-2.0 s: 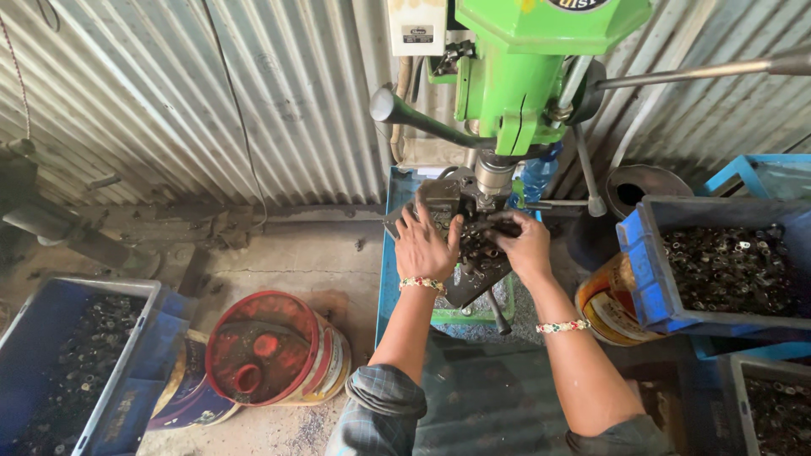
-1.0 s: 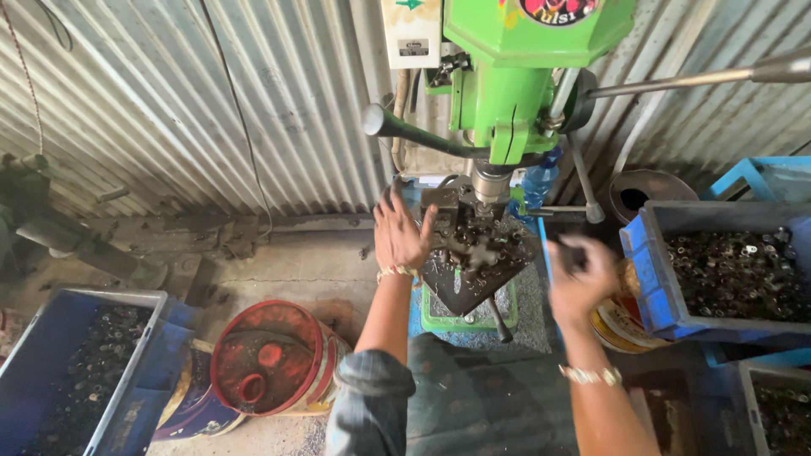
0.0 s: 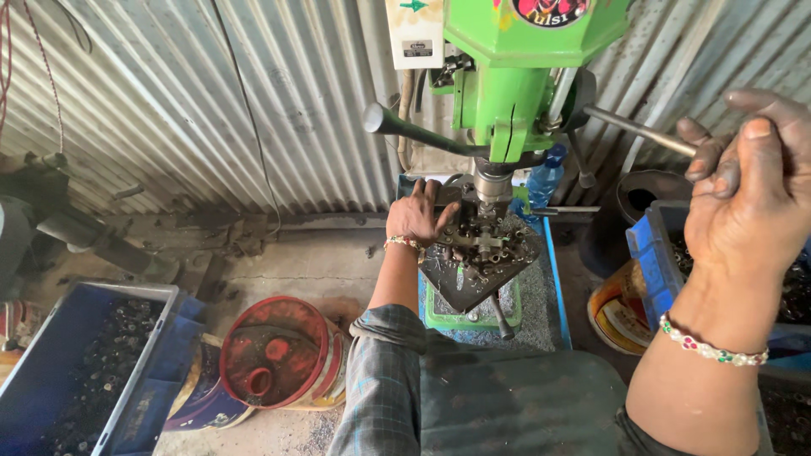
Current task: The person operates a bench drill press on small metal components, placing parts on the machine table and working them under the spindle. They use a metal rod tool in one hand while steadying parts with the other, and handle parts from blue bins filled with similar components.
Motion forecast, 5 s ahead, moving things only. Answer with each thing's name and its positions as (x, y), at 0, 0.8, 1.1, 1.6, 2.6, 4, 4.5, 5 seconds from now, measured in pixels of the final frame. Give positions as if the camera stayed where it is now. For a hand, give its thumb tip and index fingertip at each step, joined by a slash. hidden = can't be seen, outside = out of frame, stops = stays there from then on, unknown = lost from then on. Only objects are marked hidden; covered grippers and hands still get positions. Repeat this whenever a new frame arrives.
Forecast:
drill press feed lever: (672, 143) (664, 157) (662, 161) (658, 166) (646, 175) (704, 73) stops
flat metal jig clamp lever: (456, 239) (455, 240) (455, 240) (455, 240) (459, 238) (400, 230) stops
thin metal rod tool: hidden hidden hidden hidden hidden (541, 285) (537, 254) (535, 244)
left hand: (458, 203)/(432, 190) (456, 203)/(430, 189) (455, 204)/(429, 187) (454, 203)/(427, 187) (457, 201)/(433, 188) (442, 219)/(410, 221) stops
right hand: (759, 118)/(732, 118) (733, 145)/(707, 147) (729, 152)/(705, 153) (724, 164)/(700, 158) (701, 192)/(686, 195) (549, 290)/(554, 281) (539, 264)/(537, 243) (524, 252)/(528, 242)

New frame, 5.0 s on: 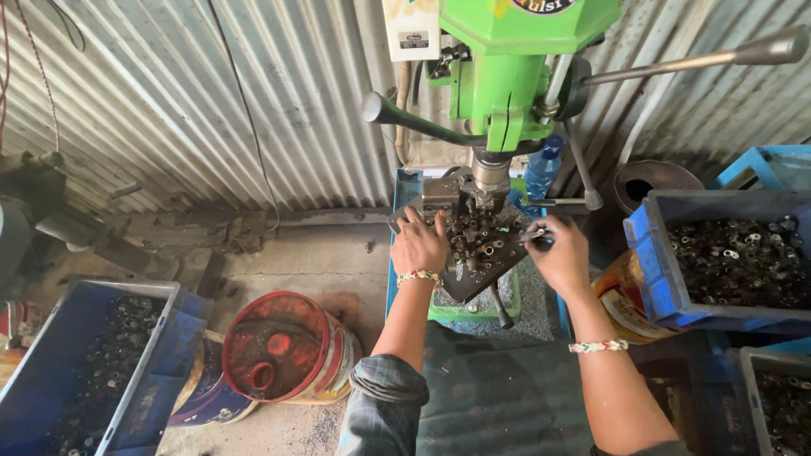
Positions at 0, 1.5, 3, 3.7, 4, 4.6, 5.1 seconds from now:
drill press feed lever: (697, 62) (697, 62) (650, 146) (642, 155) (642, 158) (639, 168) (686, 67)
flat metal jig clamp lever: (398, 222) (454, 232) (453, 233) (454, 232) (455, 232) (457, 233) (403, 225)
left hand: (440, 212)/(407, 210) (449, 204)/(427, 177) (448, 208)/(423, 176) (448, 207)/(423, 177) (448, 207)/(423, 176) (449, 207)/(425, 175) (432, 216)/(390, 202)
right hand: (522, 243)/(526, 233) (710, 198)/(737, 192) (747, 174)/(697, 206) (733, 189)/(686, 214) (730, 195)/(683, 220) (716, 202)/(672, 227) (577, 230)/(585, 220)

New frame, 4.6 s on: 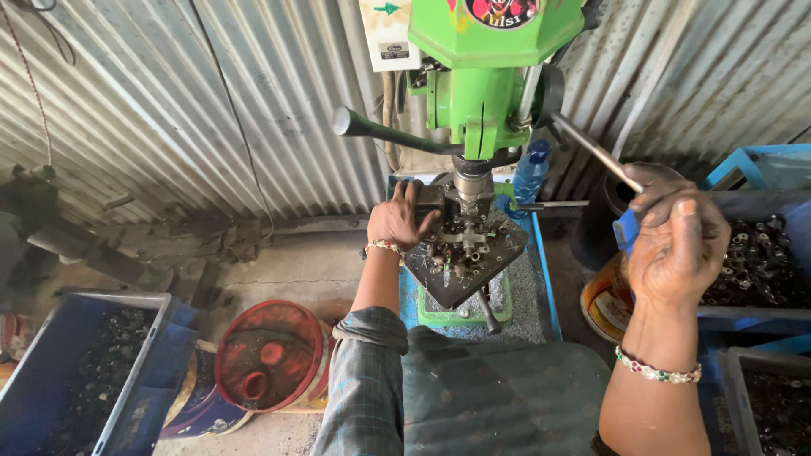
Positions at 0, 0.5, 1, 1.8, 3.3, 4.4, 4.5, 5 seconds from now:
drill press feed lever: (617, 171) (660, 72) (660, 72) (660, 72) (660, 72) (660, 72) (662, 73) (636, 143)
flat metal jig clamp lever: (445, 238) (391, 231) (382, 237) (384, 232) (385, 235) (444, 238) stops
small dark metal component: hidden hidden hidden (482, 260) (467, 226) hidden hidden hidden
left hand: (437, 213)/(412, 182) (419, 222)/(377, 209) (426, 227)/(391, 217) (427, 225)/(387, 205) (432, 221)/(385, 202) (441, 205)/(413, 186) stops
right hand: (688, 204)/(648, 229) (560, 234)/(567, 223) (474, 236)/(477, 224) (476, 268)/(486, 244) (467, 230)/(471, 219) (759, 121)/(745, 85) (773, 96)/(744, 71) (727, 172)/(688, 185)

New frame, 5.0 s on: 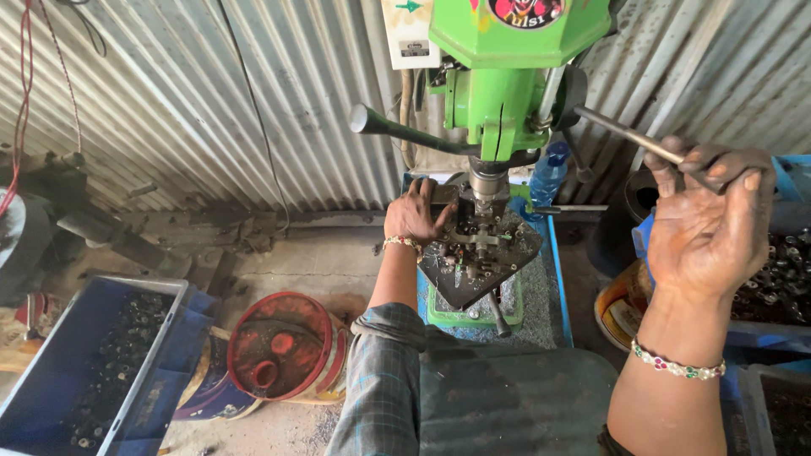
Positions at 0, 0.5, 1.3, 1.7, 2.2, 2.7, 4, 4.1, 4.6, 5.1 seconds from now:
drill press feed lever: (659, 149) (652, 154) (641, 162) (638, 167) (638, 175) (685, 76) stops
flat metal jig clamp lever: (456, 238) (455, 237) (455, 236) (455, 237) (456, 237) (455, 234) (401, 229) (399, 227) stops
small dark metal component: hidden hidden hidden hidden hidden hidden hidden (503, 264) (513, 248) (485, 223)
left hand: (455, 206)/(427, 185) (453, 207)/(425, 181) (454, 206)/(425, 182) (453, 205)/(425, 184) (453, 205)/(427, 183) (442, 194)/(409, 178) (432, 221)/(411, 229) (431, 220)/(408, 227) (436, 215)/(394, 200) (446, 213)/(405, 182)
right hand: (755, 183)/(713, 195) (747, 189)/(703, 203) (736, 200)/(694, 210) (731, 206)/(690, 217) (727, 216)/(684, 227) (644, 239)/(643, 205) (508, 274)/(511, 257) (498, 274)/(502, 255) (503, 255)/(512, 239) (477, 230)/(504, 204)

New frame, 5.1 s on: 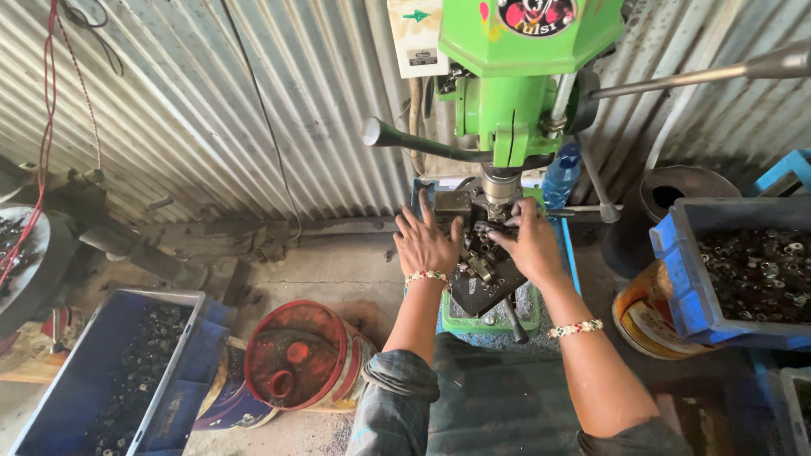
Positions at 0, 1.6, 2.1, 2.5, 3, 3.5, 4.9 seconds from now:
drill press feed lever: (703, 76) hidden hidden hidden (655, 140) (649, 144) (642, 168)
flat metal jig clamp lever: (411, 229) (475, 223) (486, 230) (472, 229) (467, 239) stops
left hand: (458, 218)/(416, 188) (484, 194)/(455, 169) (482, 196)/(452, 172) (473, 204)/(446, 180) stops

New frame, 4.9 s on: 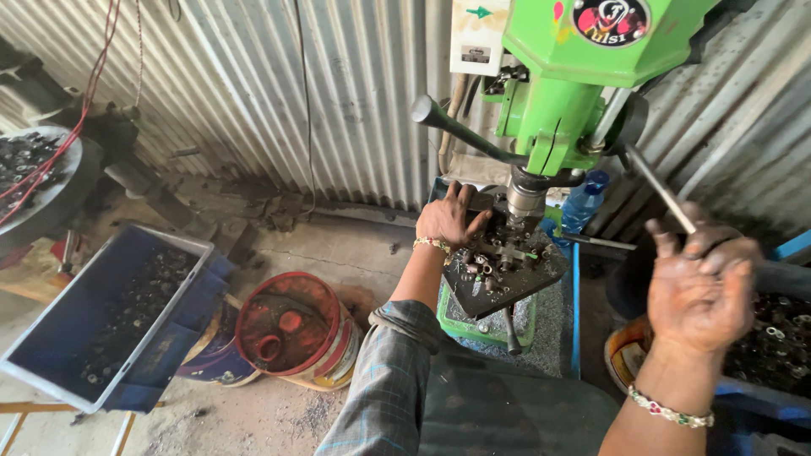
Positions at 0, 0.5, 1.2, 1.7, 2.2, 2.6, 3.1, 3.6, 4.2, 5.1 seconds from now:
drill press feed lever: (674, 206) (754, 123) (754, 123) (754, 123) (754, 123) (754, 123) (754, 123) (754, 123) (681, 179) (677, 190)
flat metal jig clamp lever: (482, 246) (424, 228) (420, 232) (419, 229) (419, 228) (418, 228) (418, 224) (472, 250) (461, 250) (461, 254)
small metal ring component: hidden hidden hidden hidden (561, 263) (513, 251) (530, 246) hidden hidden hidden
left hand: (491, 213)/(468, 187) (457, 223)/(419, 208) (457, 227)/(426, 205) (462, 222)/(426, 199) (463, 224)/(427, 199) (463, 222)/(427, 200) (464, 216)/(430, 191) (474, 219)/(456, 188) (464, 223)/(455, 196) (464, 224)/(455, 194)
right hand: (747, 268)/(702, 278) (594, 265)/(600, 240) (621, 277)/(641, 271) (554, 267)/(541, 245) (553, 269)/(560, 252) (505, 254)/(513, 240) (513, 243)/(536, 231) outside (803, 224)/(727, 238) (785, 251)/(712, 256)

